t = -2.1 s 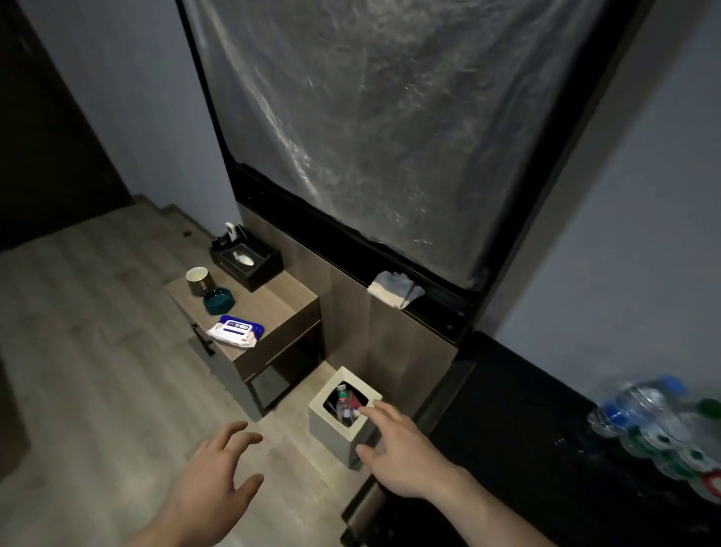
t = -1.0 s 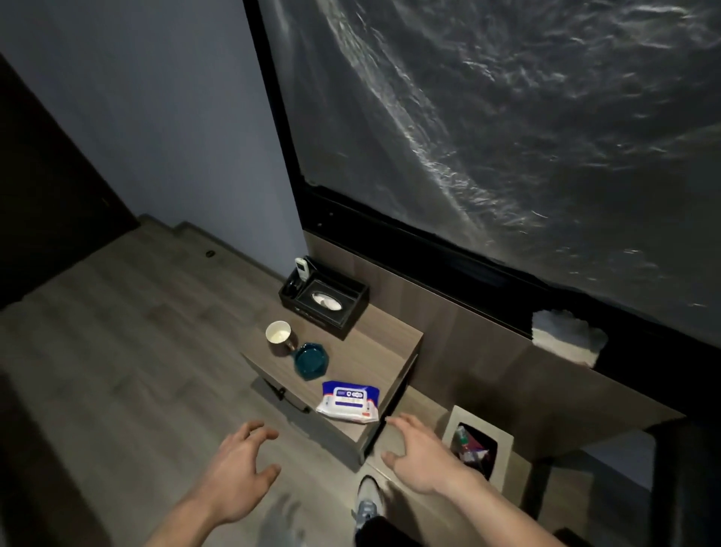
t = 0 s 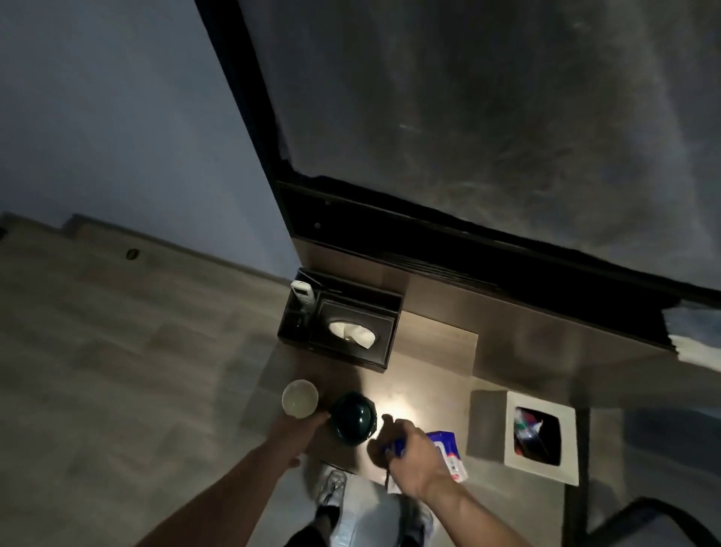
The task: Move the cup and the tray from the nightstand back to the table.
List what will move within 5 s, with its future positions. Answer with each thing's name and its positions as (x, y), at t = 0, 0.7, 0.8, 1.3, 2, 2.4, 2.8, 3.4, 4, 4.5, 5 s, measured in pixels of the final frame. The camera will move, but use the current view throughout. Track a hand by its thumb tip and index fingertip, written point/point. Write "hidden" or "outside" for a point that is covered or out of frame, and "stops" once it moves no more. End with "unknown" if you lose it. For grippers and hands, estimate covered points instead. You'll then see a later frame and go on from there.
brown mug with cream interior: (301, 400) (306, 392) (306, 390) (320, 403) outside outside outside outside outside outside outside
teal glass tray: (353, 418) (352, 416) (352, 418) (387, 449) outside outside outside outside outside outside outside
left hand: (331, 415)/(312, 425) (322, 409)/(318, 422) (312, 407)/(309, 424) (298, 423)/(298, 434) outside outside outside outside outside outside outside
right hand: (386, 451)/(391, 427) (366, 430)/(373, 409) (366, 431)/(374, 412) (402, 468)/(410, 452) outside outside outside outside outside outside outside

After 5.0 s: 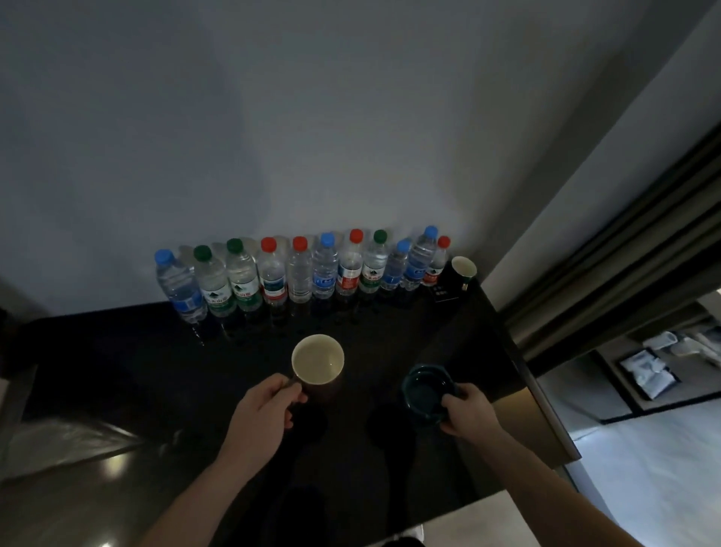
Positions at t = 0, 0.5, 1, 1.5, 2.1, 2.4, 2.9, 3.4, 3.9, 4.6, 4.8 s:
brown mug with cream interior: (319, 365) (345, 348) (391, 331) (424, 317) (476, 330) (472, 319) (469, 306) stops
teal glass tray: (428, 392) (428, 339) (421, 317) (428, 307) stops
left hand: (293, 387)/(300, 403) (337, 368)/(346, 379) (389, 351)/(400, 357) (420, 334)/(435, 340) (492, 344)/(499, 350) (458, 342)/(454, 334) (427, 347)/(429, 338) (428, 345)/(428, 335) (402, 398)/(391, 377) outside outside
right hand: (443, 399)/(450, 388) (443, 344)/(448, 337) (436, 318)/(439, 313) (441, 310)/(445, 304) (485, 334)/(477, 322) (486, 319)/(479, 307) (477, 305)/(472, 297) (480, 296)/(476, 290) (465, 345)/(452, 322) outside/(276, 499) outside

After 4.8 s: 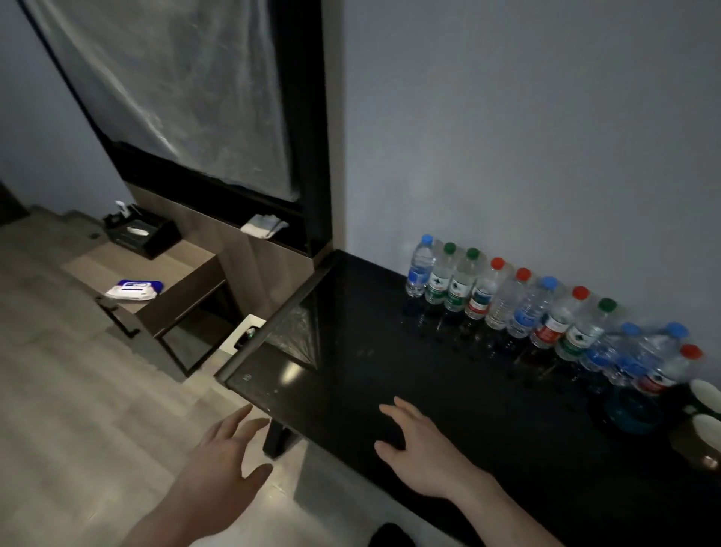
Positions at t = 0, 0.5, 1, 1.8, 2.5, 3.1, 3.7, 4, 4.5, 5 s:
black tissue box organizer: (142, 231) (142, 231) (142, 231) (142, 231) (142, 231) (142, 231) (140, 231) (128, 229) (77, 217) (52, 240)
left hand: (273, 462)/(269, 412) (191, 395)/(187, 360) (123, 343)/(117, 321) (18, 277)/(30, 263) (28, 223)/(38, 219) (82, 218)/(88, 219) (117, 224)/(122, 227) (102, 224)/(107, 227) (49, 210)/(48, 213) (33, 230)/(36, 233)
right hand: (375, 441)/(376, 397) (277, 370)/(282, 342) (203, 307)/(208, 289) (96, 265)/(122, 255) (102, 226)/(120, 224) (124, 231)/(147, 235) (151, 238)/(156, 244) (143, 238)/(143, 241) (89, 228)/(91, 234) (63, 258)/(46, 263)

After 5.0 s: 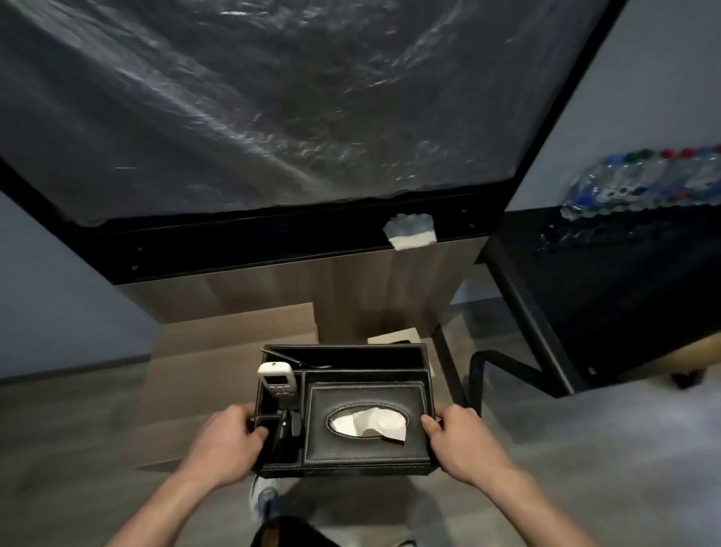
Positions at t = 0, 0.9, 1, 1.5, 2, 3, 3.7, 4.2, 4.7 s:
black tissue box organizer: (346, 412) (561, 322) (568, 318) (579, 295) (570, 274) (543, 219) stops
left hand: (264, 429)/(271, 428) (499, 314)/(499, 316) (509, 306)/(509, 308) (539, 292)/(529, 299) (548, 282)/(540, 283) (541, 227)/(526, 218) (567, 237)/(531, 228) (563, 318)/(530, 294) (476, 441)/(432, 411)
right hand: (425, 415)/(433, 438) (636, 337)/(626, 341) (637, 333)/(630, 337) (641, 294)/(633, 299) (621, 267)/(612, 267) (584, 224)/(578, 215) (594, 236)/(584, 219) (605, 276)/(575, 254) (524, 358)/(496, 328)

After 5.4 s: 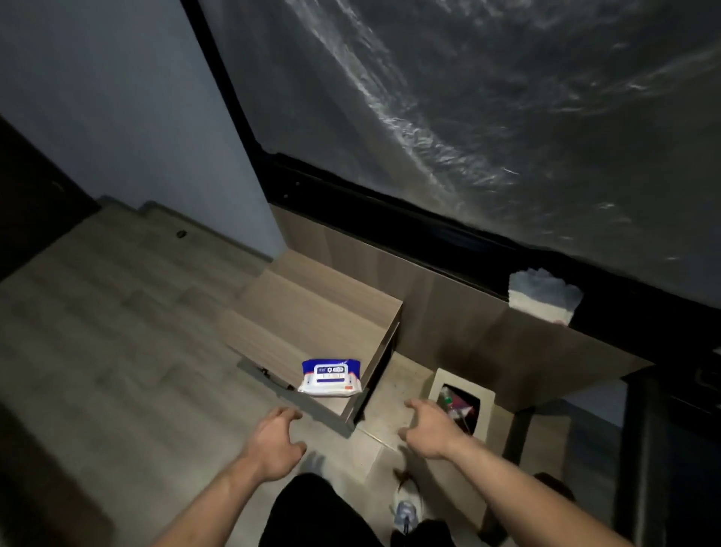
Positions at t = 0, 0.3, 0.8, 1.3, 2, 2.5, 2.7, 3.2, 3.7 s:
blue and white wet wipes pack: (330, 377) (330, 377) (330, 375) (351, 379) outside outside outside outside outside
left hand: (303, 444)/(298, 416) (292, 395)/(291, 378) (308, 384)/(312, 373) (329, 369)/(335, 359) outside/(547, 544) outside outside outside outside
right hand: (400, 430)/(406, 399) (369, 394)/(385, 381) (346, 373)/(353, 369) (369, 399)/(374, 391) outside outside outside outside outside

